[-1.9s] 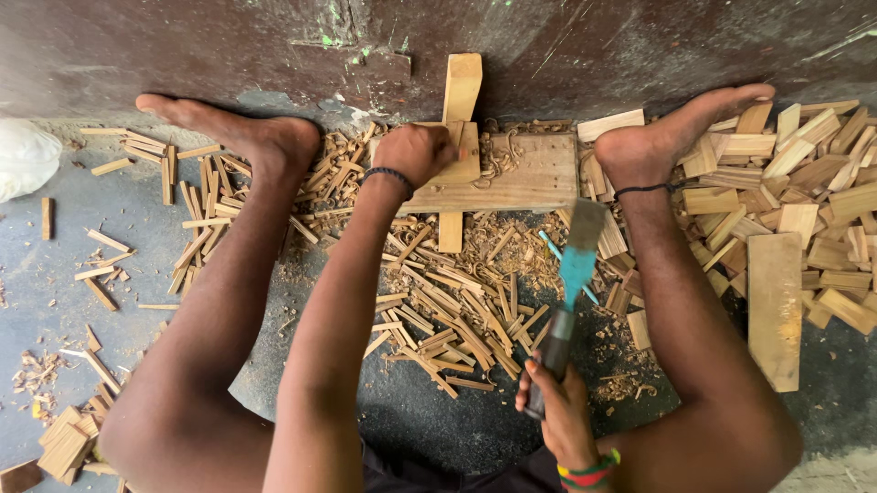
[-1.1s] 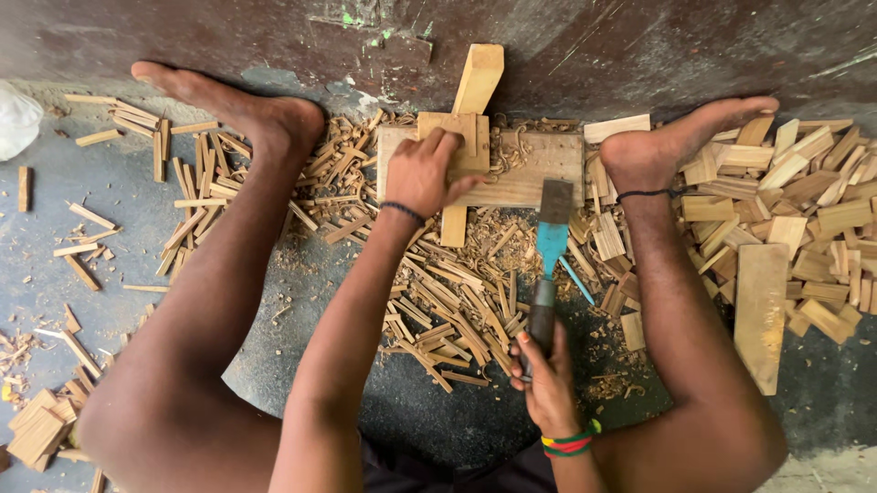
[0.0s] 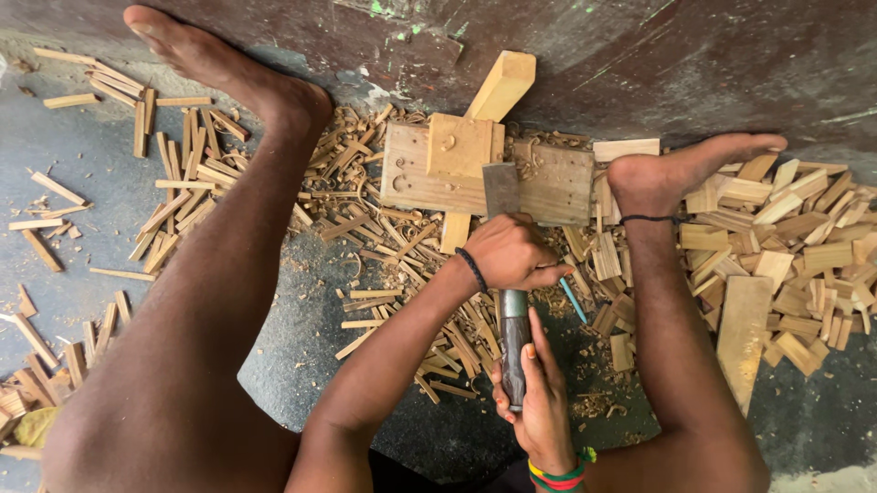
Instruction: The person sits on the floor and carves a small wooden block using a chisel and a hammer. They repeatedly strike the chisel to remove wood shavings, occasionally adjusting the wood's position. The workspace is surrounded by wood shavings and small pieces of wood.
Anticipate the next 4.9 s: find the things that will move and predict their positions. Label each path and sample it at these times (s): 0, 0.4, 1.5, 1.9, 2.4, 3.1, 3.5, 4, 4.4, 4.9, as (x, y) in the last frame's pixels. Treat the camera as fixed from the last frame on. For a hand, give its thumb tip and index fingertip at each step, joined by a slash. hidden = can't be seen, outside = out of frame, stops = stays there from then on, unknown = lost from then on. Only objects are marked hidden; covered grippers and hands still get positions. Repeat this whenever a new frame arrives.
chisel with blue blade and dark handle: (510, 285) (503, 284) (503, 279) (507, 280) (508, 281) (507, 234) (521, 246) (539, 270) stops
left hand: (568, 272)/(536, 271) (557, 263)/(524, 264) (564, 257)/(535, 249) (565, 265)/(555, 255) (563, 257)/(545, 252) (560, 210)/(530, 214) (555, 225)/(531, 219) (469, 165)/(465, 132) (476, 169)/(471, 149) (481, 170)/(482, 140)
right hand: (530, 347)/(530, 312) (520, 343)/(522, 310) (511, 335)/(520, 296) (517, 342)/(527, 302) (519, 341)/(529, 302) (506, 294)/(522, 260) (527, 305)/(534, 270) (529, 319)/(545, 290) stops

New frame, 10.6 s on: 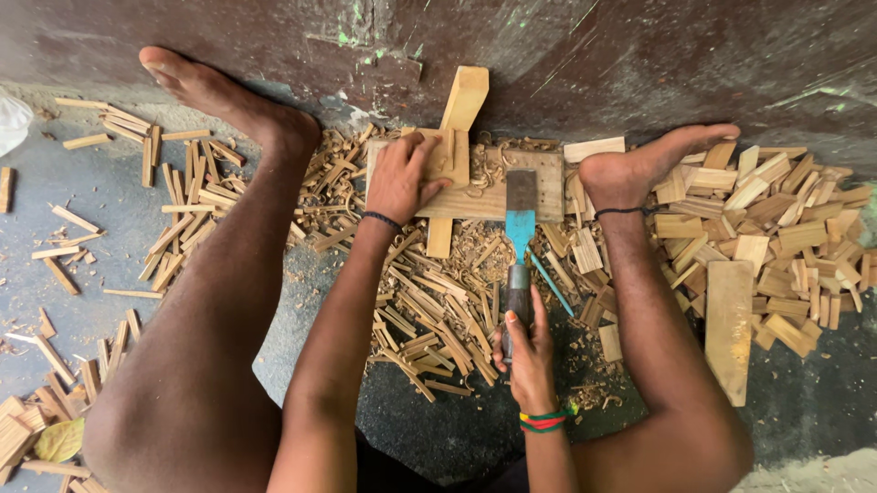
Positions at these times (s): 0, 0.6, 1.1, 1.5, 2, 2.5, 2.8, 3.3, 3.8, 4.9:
chisel with blue blade and dark handle: (519, 264) (523, 265) (491, 278) (487, 276) (485, 274) (468, 242) (473, 235) (492, 280) (489, 278) (483, 230)
left hand: (450, 185)/(436, 137) (451, 182)/(425, 137) (541, 259)/(521, 238) (535, 251)/(511, 242) (530, 242)/(504, 241) (511, 219)/(492, 223) (523, 208)/(504, 205) (543, 267)/(518, 261) (537, 256)/(518, 253) (525, 201)/(513, 204)
right hand: (508, 315)/(530, 286) (515, 324)/(536, 292) (506, 332)/(508, 299) (506, 331)/(505, 298) (503, 330)/(504, 296) (472, 304)/(485, 274) (477, 282)/(487, 252) (507, 333)/(511, 297) (507, 331)/(511, 295) (481, 276)/(494, 246)

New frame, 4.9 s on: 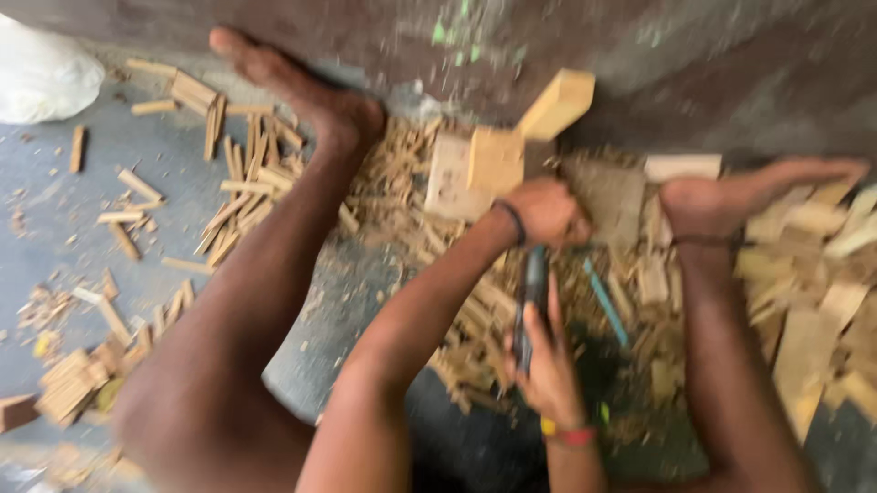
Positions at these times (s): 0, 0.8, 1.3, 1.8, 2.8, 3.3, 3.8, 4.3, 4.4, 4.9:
chisel with blue blade and dark handle: (536, 255) (551, 305) (542, 303) (532, 277) (565, 306) (551, 304) (557, 304) (584, 314) (586, 314) (558, 314)
left hand: (587, 229)/(571, 228) (610, 292)/(594, 279) (598, 273)/(568, 272) (582, 251)/(562, 250) (524, 203)/(516, 173) (526, 193)/(528, 173) (514, 182)/(518, 172) (522, 188)/(521, 154) (521, 190)/(520, 151) (591, 270)/(585, 232)
right hand: (531, 308)/(546, 274) (570, 371)/(573, 327) (556, 366)/(559, 322) (528, 337)/(543, 299) (551, 364)/(570, 330) (546, 354)/(523, 339) (531, 363)/(531, 345) (579, 371)/(556, 355) (585, 371)/(559, 356) (570, 366)/(538, 357)

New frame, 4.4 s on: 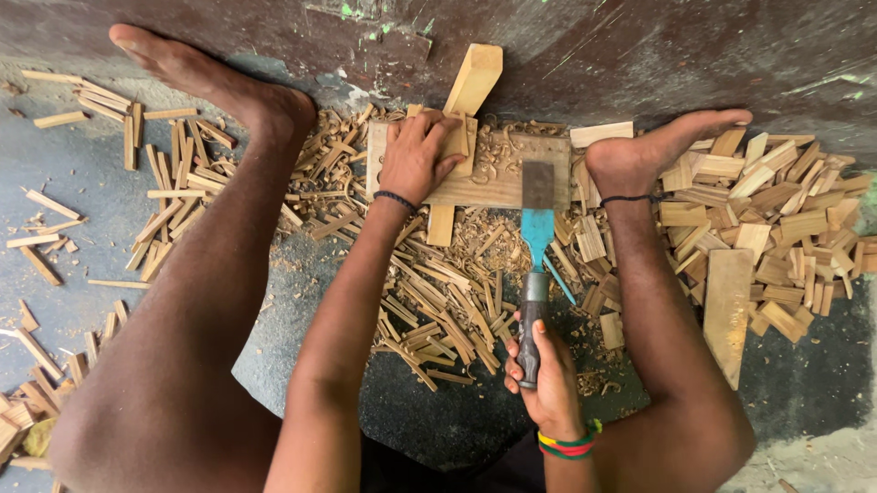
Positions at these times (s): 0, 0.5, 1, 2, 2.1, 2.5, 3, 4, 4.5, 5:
chisel with blue blade and dark handle: (536, 271) (510, 275) (496, 269) (476, 217) (475, 213) (506, 233) (549, 253) (540, 255) stops
left hand: (461, 160)/(455, 121) (533, 226)/(524, 192) (542, 240)/(524, 236) (516, 186)/(499, 189) (514, 181)/(500, 183) (504, 209)/(497, 189) (458, 174)/(443, 136) (466, 170)/(460, 142) (467, 168)/(468, 142) (460, 155)/(463, 142)
right hand: (540, 325)/(515, 316) (525, 321)/(496, 320) (516, 319)/(488, 319) (483, 264)/(464, 278) (477, 257)/(459, 273) (519, 278)/(491, 282) (555, 301)/(526, 300) (544, 301)/(518, 299) (542, 299)/(516, 299) unknown

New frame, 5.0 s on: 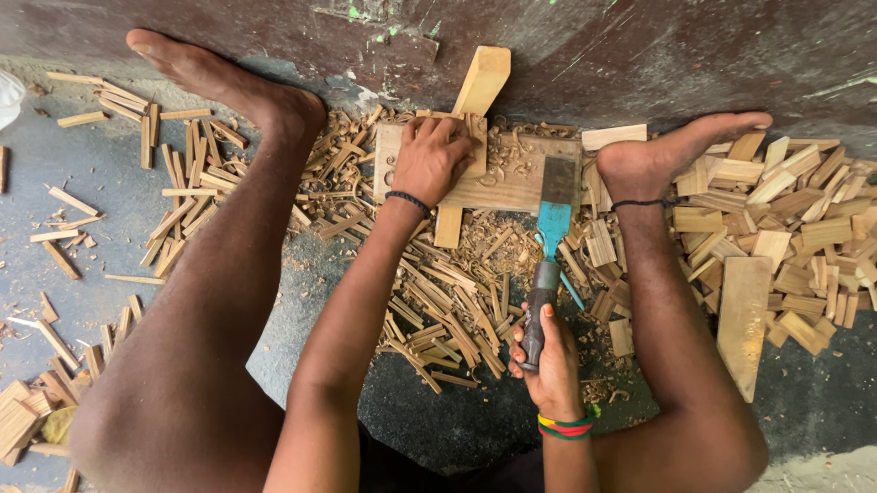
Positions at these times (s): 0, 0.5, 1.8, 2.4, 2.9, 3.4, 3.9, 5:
chisel with blue blade and dark handle: (545, 261) (540, 260) (502, 270) (496, 265) (489, 236) (486, 223) (504, 254) (489, 220)
thin wooden strip: (478, 144) (479, 142) (465, 129) stops
left hand: (472, 160)/(475, 147) (476, 173)/(474, 125) (545, 247)/(525, 246) (538, 237)/(520, 237) (529, 212)/(505, 212) (532, 199)/(513, 199) (551, 227)/(527, 226) (533, 192)/(513, 195)

